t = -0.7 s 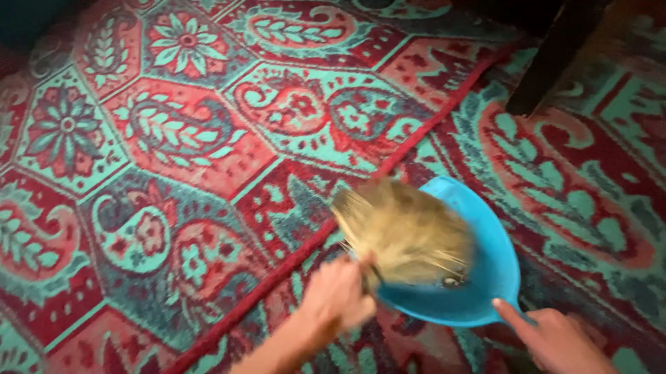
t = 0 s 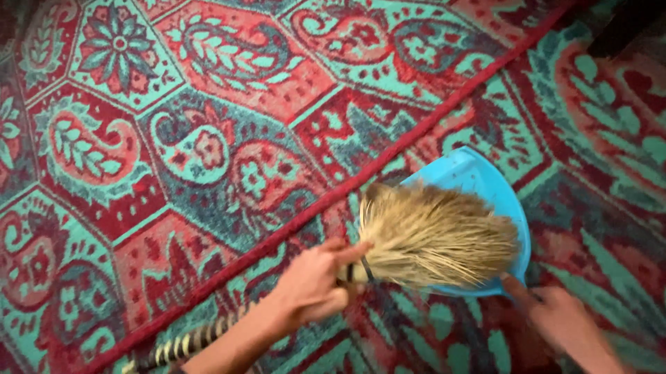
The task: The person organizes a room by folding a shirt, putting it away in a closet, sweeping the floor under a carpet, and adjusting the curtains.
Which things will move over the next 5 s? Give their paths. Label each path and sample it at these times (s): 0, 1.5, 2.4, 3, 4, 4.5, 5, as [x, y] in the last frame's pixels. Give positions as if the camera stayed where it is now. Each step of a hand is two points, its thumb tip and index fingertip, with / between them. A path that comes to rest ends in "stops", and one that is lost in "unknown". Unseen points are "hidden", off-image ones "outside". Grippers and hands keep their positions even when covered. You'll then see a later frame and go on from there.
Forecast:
straw hand broom with striped handle: [375, 262] [348, 350] [216, 171] [124, 149] outside outside [123, 18]
blue plastic dustpan: [473, 208] [392, 318] [160, 78] outside outside outside outside
left hand: [350, 279]/[369, 240] outside/[289, 359] outside unknown
right hand: [501, 276]/[534, 324] [440, 364]/outside [224, 79]/[278, 103] outside outside outside outside

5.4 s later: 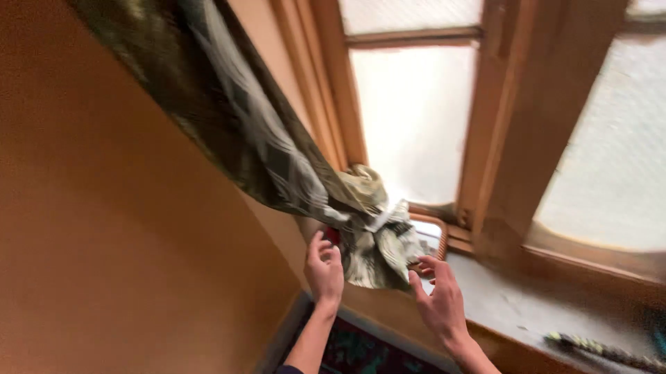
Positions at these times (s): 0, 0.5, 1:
green curtain with white wavy pattern: [260, 140] [145, 92] outside
left hand: [336, 246]/[322, 233] [133, 149]/[140, 148] outside
right hand: [414, 273]/[421, 258] [193, 166]/[208, 168] outside

